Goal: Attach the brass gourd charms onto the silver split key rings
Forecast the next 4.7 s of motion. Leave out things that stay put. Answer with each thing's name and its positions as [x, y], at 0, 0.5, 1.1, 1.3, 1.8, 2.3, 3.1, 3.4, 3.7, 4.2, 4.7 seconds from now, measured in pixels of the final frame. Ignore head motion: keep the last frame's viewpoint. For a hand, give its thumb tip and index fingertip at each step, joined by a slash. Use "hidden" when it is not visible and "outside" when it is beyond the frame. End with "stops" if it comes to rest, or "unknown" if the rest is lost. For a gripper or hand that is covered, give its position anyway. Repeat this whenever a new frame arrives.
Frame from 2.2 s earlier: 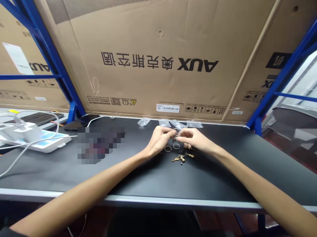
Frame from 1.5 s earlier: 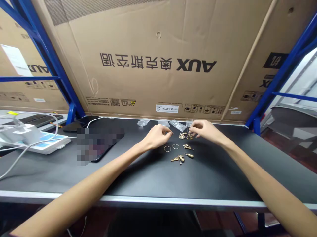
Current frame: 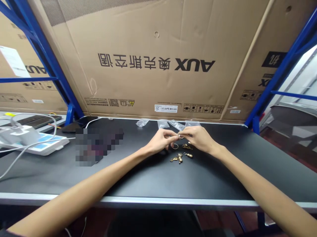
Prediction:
silver split key ring: [178, 136] [175, 136] [176, 135] [176, 136] [175, 135] [171, 130] [174, 132] [177, 134] [176, 134] [172, 130] [172, 130]
brass gourd charm: [189, 155] [189, 155] [179, 135] [179, 136] [176, 135] [172, 136] [174, 139] [174, 138] [174, 137] stops
small brass charm: [180, 155] [180, 155] [180, 155] [180, 155] [180, 155] [179, 155] [179, 136] [179, 136] [177, 135] hidden hidden
left hand: [182, 138]/[180, 142] [176, 138]/[176, 139] [175, 140]/[176, 141] [176, 141]/[177, 142] [175, 136]/[175, 139] [173, 128]/[171, 132] [176, 133]/[175, 135] [178, 139]/[178, 140] [176, 135]/[177, 137] [175, 129]/[174, 133] [175, 128]/[175, 134]
right hand: [181, 135]/[177, 138] [185, 149]/[188, 152] [183, 137]/[182, 140] [180, 136]/[179, 139] [178, 138]/[175, 140] [180, 151]/[181, 153] [181, 136]/[181, 138] [180, 134]/[180, 136] [180, 135]/[179, 137] [184, 142]/[186, 143] [188, 137]/[187, 140]

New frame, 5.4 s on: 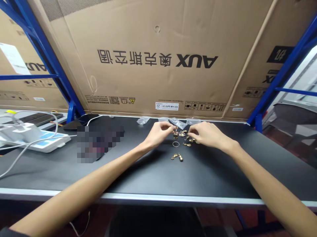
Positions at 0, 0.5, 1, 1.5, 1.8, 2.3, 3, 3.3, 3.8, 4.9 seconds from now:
silver split key ring: [176, 144] [176, 144] [176, 144] [176, 144] [176, 144] [176, 144] [176, 144] [176, 144] [176, 144] [169, 145]
brass gourd charm: [180, 158] [179, 156] [182, 135] [186, 152] stops
left hand: [177, 127]/[177, 131] [177, 127]/[177, 132] [178, 127]/[177, 131] [178, 127]/[177, 131] [178, 127]/[177, 131] [179, 133]/[179, 134] [177, 128]/[179, 128] [175, 128]/[177, 130] [176, 129]/[178, 129] [166, 143]/[165, 145]
right hand: [190, 133]/[191, 137] [180, 154]/[187, 156] [184, 134]/[184, 136] [186, 146]/[189, 151] [187, 140]/[187, 142] [183, 131]/[182, 133] [181, 128]/[181, 130] [180, 130]/[178, 132] [181, 129]/[180, 130] [180, 137]/[182, 141]

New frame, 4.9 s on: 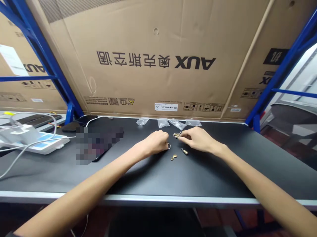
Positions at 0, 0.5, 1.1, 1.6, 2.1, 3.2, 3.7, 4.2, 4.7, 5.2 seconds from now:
silver split key ring: [168, 146] [174, 136] [178, 133] [174, 132] [174, 134] [172, 129] [170, 129] [170, 130] [172, 131] [175, 133]
brass gourd charm: [185, 151] [185, 151] [185, 151] [185, 151] [180, 143] [171, 135] [170, 135] [171, 136] hidden hidden
flat brass charm: [174, 157] [174, 157] [174, 157] [174, 157] [174, 157] [174, 157] [172, 158] [171, 157] [172, 144] [177, 134]
left hand: [166, 144]/[165, 146] [172, 138]/[171, 139] [180, 134]/[180, 139] [174, 134]/[174, 136] [172, 139]/[173, 140] [172, 128]/[171, 133] [172, 128]/[171, 133] [173, 129]/[171, 133] [173, 130]/[171, 133] [175, 136]/[175, 138]
right hand: [179, 138]/[181, 141] [177, 135]/[177, 138] [181, 131]/[178, 135] [184, 149]/[186, 151] [184, 144]/[184, 148] [176, 140]/[172, 143] [172, 158]/[173, 159] [175, 158]/[173, 160] [174, 145]/[172, 147] [178, 133]/[176, 135]

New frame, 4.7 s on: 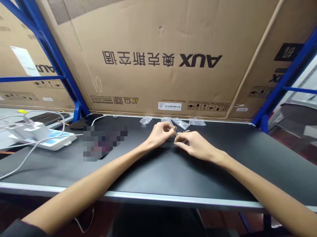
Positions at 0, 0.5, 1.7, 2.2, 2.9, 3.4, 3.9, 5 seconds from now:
flat brass charm: [176, 143] [180, 133] hidden hidden hidden hidden hidden hidden
key ring with brass charms: hidden hidden [197, 141] [195, 142] [211, 147] stops
brass charm with thin stem: hidden hidden [189, 141] [189, 141] [189, 141] [187, 142] [186, 141] [182, 133]
left hand: [176, 129]/[175, 132] [178, 135]/[179, 137] [176, 126]/[175, 129] [177, 126]/[176, 129] [178, 128]/[177, 131] [179, 129]/[178, 132] [179, 129]/[178, 132] [180, 135]/[181, 137]
right hand: [177, 144]/[176, 146] [182, 132]/[180, 134] [196, 140]/[197, 143] [193, 136]/[193, 139] [198, 135]/[198, 137] [191, 141]/[190, 142] [189, 141]/[187, 143] [182, 132]/[182, 134]

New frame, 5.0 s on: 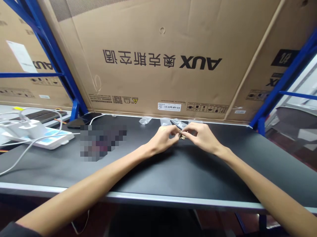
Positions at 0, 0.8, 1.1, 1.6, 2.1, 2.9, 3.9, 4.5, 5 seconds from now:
silver split key ring: [180, 132] [179, 130] [180, 130] [175, 127] [169, 133] [160, 141] stops
key ring with brass charms: [210, 149] [210, 149] [210, 149] [210, 149] [202, 147] [195, 145] stops
left hand: [180, 136]/[181, 138] [178, 131]/[181, 132] [178, 131]/[179, 131] [177, 125]/[178, 128] [167, 139]/[170, 144] [164, 125]/[163, 133] [154, 128]/[151, 133] stops
right hand: [182, 133]/[181, 135] [183, 132]/[182, 133] [183, 132]/[182, 133] [188, 128]/[191, 131] [193, 143]/[194, 143] [194, 124]/[194, 130] [201, 128]/[203, 136] stops

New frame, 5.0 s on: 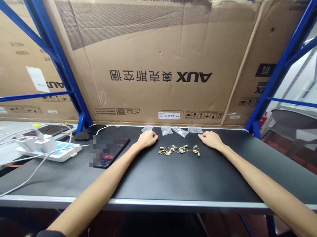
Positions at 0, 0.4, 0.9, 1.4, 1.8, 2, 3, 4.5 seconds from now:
silver split key ring: [162, 148] [162, 148] [165, 149] [169, 134] [173, 137] [173, 140] stops
brass gourd charm: [160, 152] [160, 152] [165, 145] [171, 137] hidden hidden hidden hidden
left hand: [156, 137]/[153, 142] [156, 137]/[154, 142] [163, 147]/[164, 150] [169, 132]/[168, 135] [173, 130]/[172, 135] [175, 131]/[174, 136] [173, 136]/[172, 139] [172, 142]/[171, 145]
right hand: [200, 135]/[203, 142] [200, 135]/[203, 142] [198, 137]/[202, 145] [181, 136]/[178, 130] [171, 138]/[171, 144] [172, 139]/[171, 139] [174, 141]/[174, 148] [174, 139]/[176, 151]

